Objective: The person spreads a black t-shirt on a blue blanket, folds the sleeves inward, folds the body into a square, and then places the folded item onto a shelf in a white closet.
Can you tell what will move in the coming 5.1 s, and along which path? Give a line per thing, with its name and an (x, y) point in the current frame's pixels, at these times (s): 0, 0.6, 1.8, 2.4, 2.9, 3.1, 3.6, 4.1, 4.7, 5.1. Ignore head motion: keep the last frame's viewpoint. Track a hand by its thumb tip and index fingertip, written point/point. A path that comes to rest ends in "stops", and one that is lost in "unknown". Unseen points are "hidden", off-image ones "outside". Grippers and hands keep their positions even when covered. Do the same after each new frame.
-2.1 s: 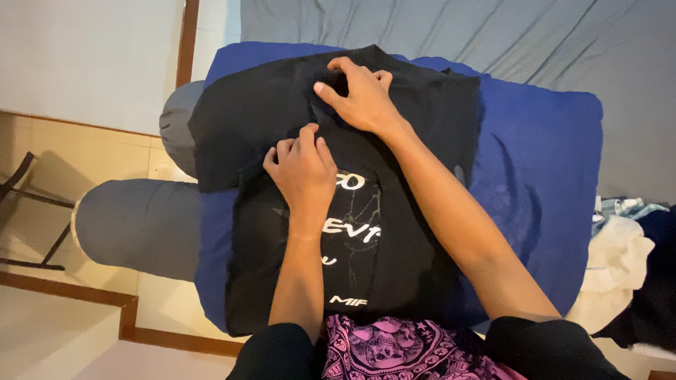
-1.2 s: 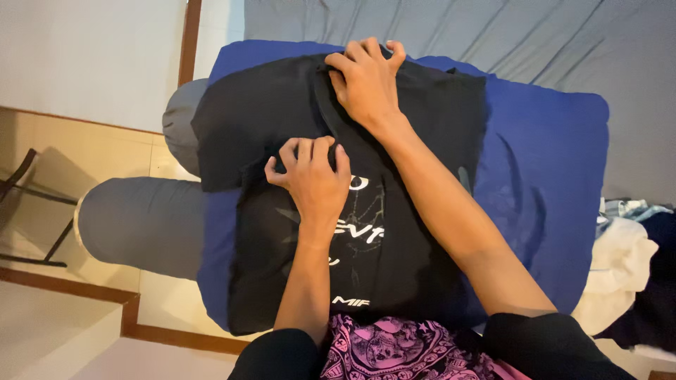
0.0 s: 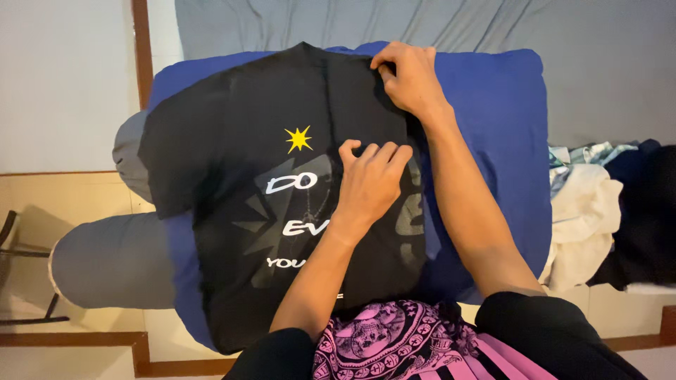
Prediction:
black printed t-shirt: (306, 195) (306, 197) (304, 196) (303, 196) (292, 200) (292, 200) (291, 212) (290, 214) (310, 218) (330, 220)
left hand: (390, 163)/(405, 152) (406, 169)/(421, 160) (365, 177)/(368, 161) (366, 179)/(364, 161) (300, 187)/(278, 170) (261, 199)/(233, 189) (214, 263)/(189, 265) (202, 290)/(189, 296) (264, 300)/(258, 302) (319, 292)/(315, 286)
right hand: (386, 70)/(376, 70) (391, 79)/(386, 75) (347, 79)/(351, 55) (363, 99)/(366, 76) (280, 127)/(272, 110) (247, 154)/(239, 142) (202, 226)/(186, 223) (199, 236)/(186, 239) (254, 212)/(253, 210) (321, 203)/(308, 202)

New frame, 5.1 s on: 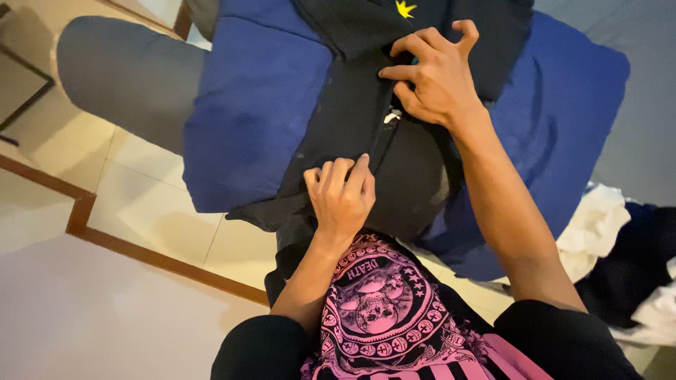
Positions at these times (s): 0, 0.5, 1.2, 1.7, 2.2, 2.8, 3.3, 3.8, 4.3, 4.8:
black printed t-shirt: (393, 114) (395, 133) (385, 152) (384, 168) (384, 168) (401, 129) (407, 105) (407, 90) (415, 86) (420, 88)
left hand: (364, 166)/(366, 156) (359, 188)/(354, 180) (285, 222)/(275, 212) (319, 255)/(318, 263) (317, 239)/(311, 239) (321, 156)/(314, 151) (327, 92)/(321, 76) (318, 21)/(311, 3) outside outside
right hand: (403, 84)/(389, 79) (370, 129)/(377, 117) (305, 220)/(303, 210) (340, 229)/(333, 230) (346, 229)/(343, 227) (356, 158)/(347, 149) (362, 112)/(356, 94) (352, 50)/(355, 33) (354, 21)/(359, 7) (462, 18)/(475, 5)

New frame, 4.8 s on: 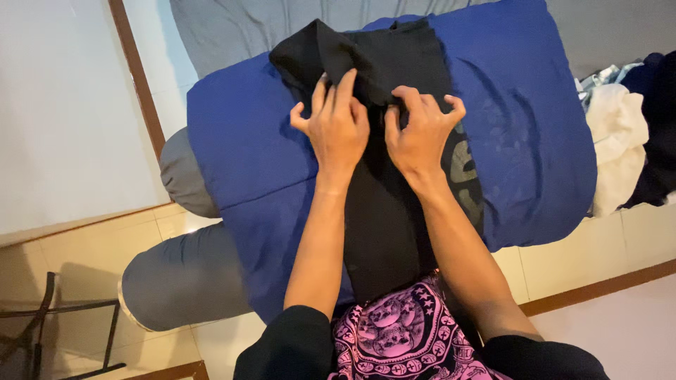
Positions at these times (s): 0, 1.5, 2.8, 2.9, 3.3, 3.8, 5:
black printed t-shirt: (396, 158) (388, 145) (391, 150) stops
left hand: (353, 100)/(350, 69) (302, 85)/(292, 85) (309, 102)/(294, 99) (314, 103)/(295, 87) (380, 121)/(364, 97) (445, 120)/(442, 115) (444, 111)/(441, 111)
right hand: (393, 106)/(396, 94) (300, 60)/(298, 35) (293, 52)/(300, 52) (294, 54)/(299, 45) (354, 65)/(351, 44) (423, 60)/(442, 32) (426, 43)/(427, 33)

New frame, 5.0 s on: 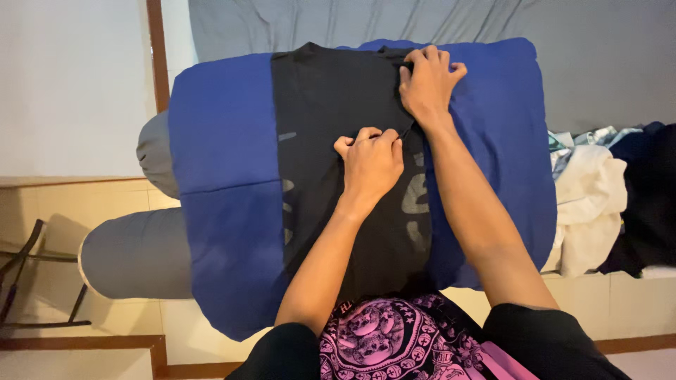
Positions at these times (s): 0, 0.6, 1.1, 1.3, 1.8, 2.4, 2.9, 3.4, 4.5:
left hand: (398, 142)/(396, 141) (391, 142)/(390, 135) (344, 152)/(338, 142) (314, 161)/(306, 146) (292, 168)/(286, 152) (292, 163)/(291, 155) (327, 156)/(330, 152) (332, 169)/(333, 165) (306, 160)/(297, 141)
right hand: (404, 71)/(407, 62) (411, 50)/(415, 49) (350, 36)/(342, 35) (312, 39)/(307, 44) (287, 64)/(285, 48) (289, 83)/(284, 73) (333, 66)/(347, 56) (336, 60)/(341, 59) (306, 112)/(310, 93)

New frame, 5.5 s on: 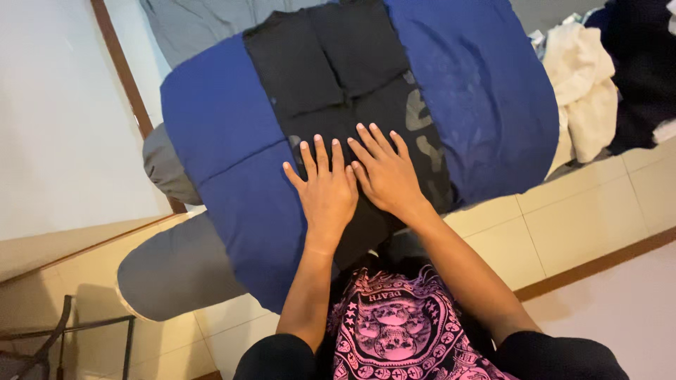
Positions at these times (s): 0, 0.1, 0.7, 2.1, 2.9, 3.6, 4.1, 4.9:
black printed t-shirt: (357, 125) (357, 129) (374, 154) (378, 180) (381, 188) (389, 204) (400, 210) (375, 149)
left hand: (349, 167)/(334, 142) (354, 175)/(339, 150) (384, 226)/(368, 203) (365, 280)/(348, 270) (388, 279)/(381, 275) (415, 296)/(412, 286) (409, 289)/(411, 287) (367, 207)/(368, 197)
right hand: (357, 164)/(353, 138) (360, 172)/(356, 146) (391, 223)/(386, 196) (426, 241)/(450, 215) (431, 265)/(430, 250) (439, 289)/(431, 284) (450, 274)/(448, 271) (427, 179)/(431, 172)

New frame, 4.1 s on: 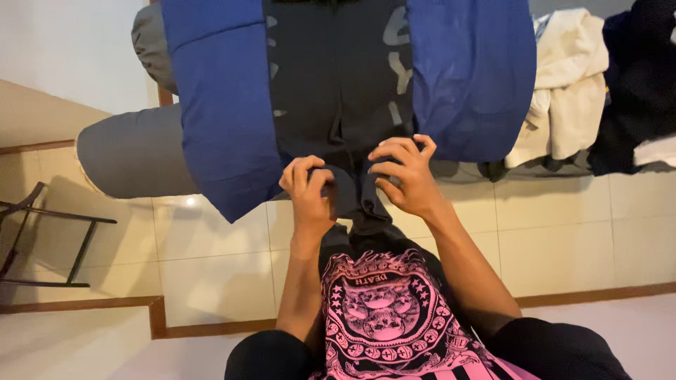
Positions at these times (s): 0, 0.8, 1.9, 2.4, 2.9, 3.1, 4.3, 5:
black printed t-shirt: (341, 95) (330, 20) (332, 3) (335, 2) (333, 5) (333, 4) outside (325, 4)
left hand: (332, 184)/(332, 177) (309, 82)/(309, 64) (292, 23)/(278, 12) (274, 17)/(267, 21) (270, 5)/(266, 10) (274, 7)/(267, 12) (274, 87)/(268, 90) (282, 106)/(274, 122)
right hand: (377, 182)/(374, 175) (376, 72)/(381, 65) (388, 11)/(399, 2) outside/(400, 4) outside outside (272, 36)/(266, 33) (274, 42)/(269, 36)

